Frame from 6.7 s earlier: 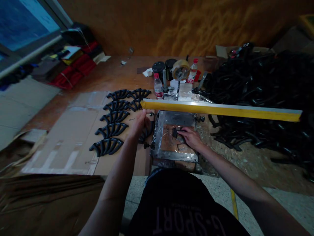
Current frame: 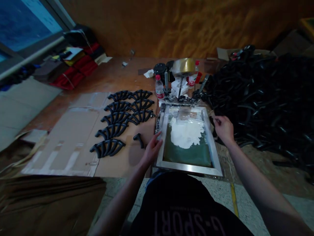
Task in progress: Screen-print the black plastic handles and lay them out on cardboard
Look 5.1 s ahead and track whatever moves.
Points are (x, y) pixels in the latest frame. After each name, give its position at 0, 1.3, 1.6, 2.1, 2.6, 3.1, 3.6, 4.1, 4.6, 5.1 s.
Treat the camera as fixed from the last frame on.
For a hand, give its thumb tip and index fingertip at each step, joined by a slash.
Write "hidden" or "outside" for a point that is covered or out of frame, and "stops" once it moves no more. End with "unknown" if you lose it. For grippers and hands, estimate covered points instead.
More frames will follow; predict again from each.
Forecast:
aluminium screen-printing frame with yellow edge: (188, 138) (197, 128) (204, 110) (204, 110) (204, 110) (192, 127) (185, 138) (185, 137) (195, 132) (199, 109)
small ink squeegee: (184, 115) (184, 115) (184, 115) (184, 115) (184, 115) (184, 115) (181, 132) (180, 144) (189, 99) (189, 99)
black plastic handle: hidden hidden (180, 136) (131, 142) (136, 141) stops
black plastic handle: hidden hidden hidden (218, 130) (193, 131) hidden hidden hidden hidden (172, 137)
left hand: (162, 139)/(162, 133) (151, 119)/(161, 118) (163, 118)/(169, 119) (137, 142)/(140, 149) (144, 132)/(141, 136) unknown
right hand: (207, 118)/(208, 111) (215, 105)/(212, 107) (185, 138)/(187, 138) (213, 129)/(216, 130) (197, 133)/(193, 129) unknown

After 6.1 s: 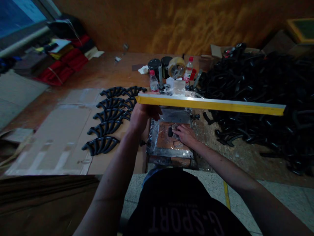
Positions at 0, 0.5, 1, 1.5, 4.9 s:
aluminium screen-printing frame with yellow edge: (196, 101) (179, 132) (180, 132) (183, 132) (187, 130)
small ink squeegee: (179, 88) (175, 114) (173, 130) (175, 90) (175, 90)
black plastic handle: (139, 139) (128, 142) stops
black plastic handle: (174, 132) hidden hidden hidden (125, 146)
left hand: (142, 95)/(153, 97) (159, 138)/(157, 132) (159, 138)/(157, 133) (153, 128)/(156, 127) (153, 122)/(157, 122)
right hand: (177, 134)/(173, 132) (177, 118)/(177, 112) (179, 134)/(175, 134) (189, 102)/(189, 94) unknown

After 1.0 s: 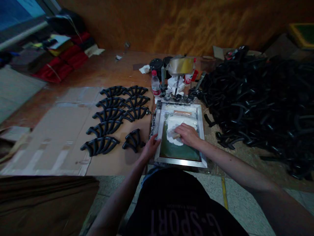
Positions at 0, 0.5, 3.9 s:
aluminium screen-printing frame with yellow edge: (181, 134) (184, 134) (188, 132)
small ink squeegee: (176, 134) (179, 92) (179, 92)
left hand: (160, 139)/(158, 135) (155, 130)/(158, 128) (156, 125)/(159, 124)
right hand: (180, 136)/(177, 136) (192, 105)/(192, 97) unknown

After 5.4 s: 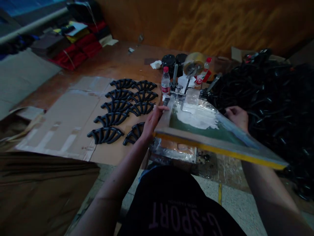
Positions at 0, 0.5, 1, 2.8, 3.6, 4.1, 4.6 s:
aluminium screen-printing frame with yellow edge: (201, 125) (208, 100) (208, 100) (208, 100) (208, 100) (206, 109) (186, 136)
black plastic handle: (141, 127) (141, 127) (140, 126) (150, 119) stops
black plastic handle: (136, 130) (136, 130) (134, 130) hidden hidden hidden (145, 120)
black plastic handle: hidden (172, 131) (123, 151) (129, 124) stops
black plastic handle: hidden hidden hidden hidden (237, 138) (179, 134) hidden
left hand: (156, 106)/(168, 111) (170, 136)/(174, 141) (128, 148)/(134, 152) (141, 132)/(137, 136) (158, 130)/(155, 130) (162, 95)/(166, 99) (164, 135)/(161, 128)
right hand: (223, 109)/(219, 110) (178, 135)/(178, 136) (138, 132)/(141, 130) (243, 140)/(255, 143) (231, 139)/(232, 136) (182, 140)/(176, 134) (208, 120)/(211, 111)

